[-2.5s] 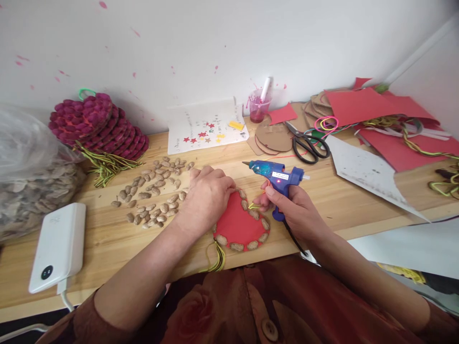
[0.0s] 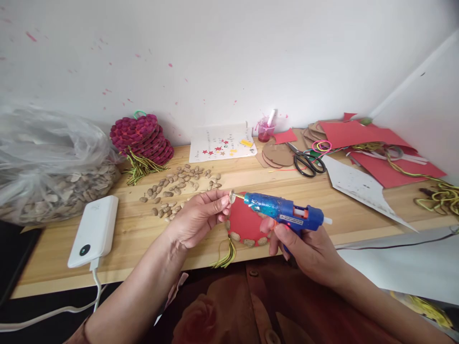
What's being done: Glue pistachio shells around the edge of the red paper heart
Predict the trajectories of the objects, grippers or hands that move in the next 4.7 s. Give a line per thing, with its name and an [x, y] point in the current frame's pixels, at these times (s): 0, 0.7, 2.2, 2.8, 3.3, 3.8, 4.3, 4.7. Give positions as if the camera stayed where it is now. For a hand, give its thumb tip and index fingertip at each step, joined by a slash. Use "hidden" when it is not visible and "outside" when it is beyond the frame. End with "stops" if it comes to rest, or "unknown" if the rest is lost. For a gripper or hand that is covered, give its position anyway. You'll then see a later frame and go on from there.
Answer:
right hand: [274, 224]/[268, 232] [273, 233]/[270, 249] [273, 227]/[268, 242] [273, 224]/[269, 241] [272, 225]/[270, 244] [272, 224]/[270, 240] [273, 232]/[271, 246] [270, 232]/[271, 245]

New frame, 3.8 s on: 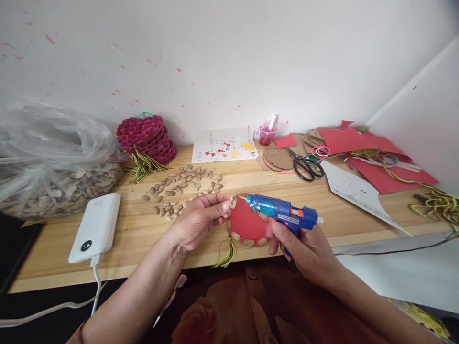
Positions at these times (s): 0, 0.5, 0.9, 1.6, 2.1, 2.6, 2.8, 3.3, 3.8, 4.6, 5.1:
blue hot glue gun: [283, 212] [283, 219] [282, 219] [283, 219] [284, 218] [284, 217] [282, 216] [292, 189] [287, 187] stops
pistachio shell: [233, 202] [231, 197] [232, 197] [231, 197] [232, 198] [233, 197] [233, 197] [241, 196] hidden hidden hidden
left hand: [235, 205]/[231, 203] [233, 200]/[228, 201] [233, 200]/[228, 201] [232, 200]/[228, 200] [234, 200]/[230, 201] [235, 200]/[230, 201] [237, 200]/[232, 200] [240, 195]/[243, 196] stops
right hand: [273, 223]/[270, 239] [273, 230]/[271, 245] [271, 231]/[271, 244] [272, 231]/[274, 250] [272, 230]/[274, 247] [273, 229]/[274, 247] [273, 227]/[274, 242] [290, 190]/[280, 199] [282, 189]/[273, 197] [279, 192]/[271, 199] [279, 192]/[272, 199]

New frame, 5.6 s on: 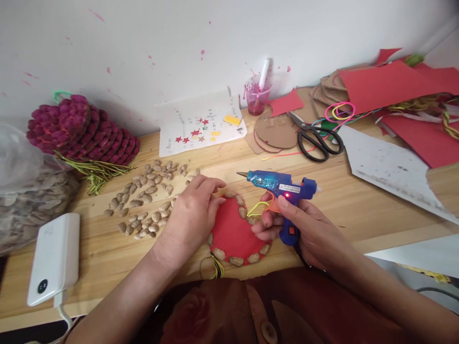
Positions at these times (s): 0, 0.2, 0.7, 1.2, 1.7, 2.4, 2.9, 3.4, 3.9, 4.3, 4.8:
blue hot glue gun: [283, 187] [283, 188] [282, 187] [282, 187] [281, 188] [281, 186] [281, 187] [281, 188] [283, 189] [283, 193] [290, 204]
left hand: [217, 195]/[225, 188] [219, 195]/[226, 192] [224, 192]/[230, 196] [222, 194]/[230, 196] [222, 195]/[228, 194] [222, 193]/[230, 196] [219, 196]/[232, 194] [227, 211]/[236, 200] [232, 211]/[235, 203] [233, 208]/[235, 200] [230, 208]/[233, 202]
right hand: [274, 196]/[265, 203] [274, 196]/[264, 202] [273, 196]/[264, 202] [270, 197]/[265, 200] [270, 196]/[266, 200] [270, 195]/[264, 200] [271, 197]/[265, 200] [270, 198]/[266, 199] [265, 200]/[267, 198] [265, 207]/[268, 199] [270, 219]/[272, 202]

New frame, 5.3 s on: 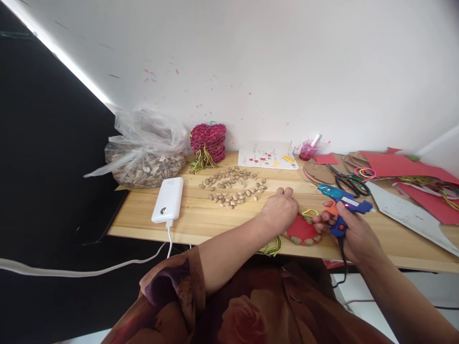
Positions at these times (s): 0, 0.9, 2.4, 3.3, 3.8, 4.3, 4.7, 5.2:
blue hot glue gun: [344, 201] [344, 202] [346, 200] [341, 199] [330, 192] stops
left hand: [290, 205]/[289, 205] [291, 205]/[289, 205] [277, 198]/[288, 193] [285, 204]/[290, 197] [287, 202]/[290, 196] stops
right hand: [332, 202]/[327, 205] [331, 201]/[327, 205] [341, 201]/[328, 205] [335, 199]/[324, 206] [323, 194]/[315, 198] stops

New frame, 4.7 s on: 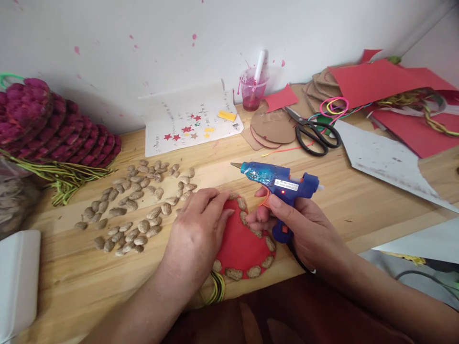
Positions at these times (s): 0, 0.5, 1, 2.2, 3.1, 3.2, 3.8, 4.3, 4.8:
left hand: [227, 206]/[231, 195] [228, 205]/[232, 198] [225, 207]/[227, 190] [227, 209]/[231, 192] [219, 219]/[237, 195] [220, 219]/[237, 195] [221, 214]/[235, 195] [220, 216]/[236, 196] [221, 211]/[235, 194]

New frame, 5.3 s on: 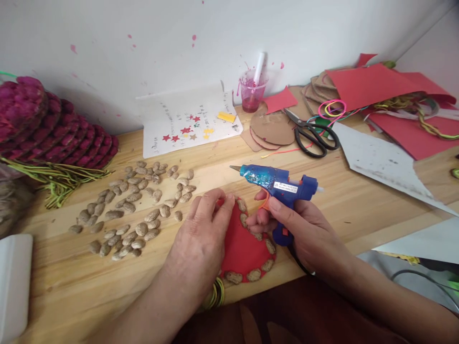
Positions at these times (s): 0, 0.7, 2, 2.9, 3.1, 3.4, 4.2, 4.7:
blue hot glue gun: [280, 186] [280, 186] [291, 198] [300, 237] [302, 238] [295, 239] [303, 225] [306, 208]
red paper heart with tassel: [240, 245] [240, 245] [240, 245] [220, 263] [221, 267] [221, 269] [209, 284] [209, 284]
left hand: [218, 216]/[234, 199] [220, 217]/[234, 201] [200, 248]/[207, 219] [201, 322]/[194, 299] [184, 316]/[170, 317] [187, 304]/[180, 289] [95, 290]/[96, 263] [78, 320]/[84, 255]
right hand: [267, 197]/[260, 200] [266, 197]/[261, 196] [278, 210]/[268, 199] [282, 259]/[273, 233] [284, 258]/[276, 231] [278, 258]/[272, 235] [281, 236]/[274, 227] [286, 213]/[280, 210]

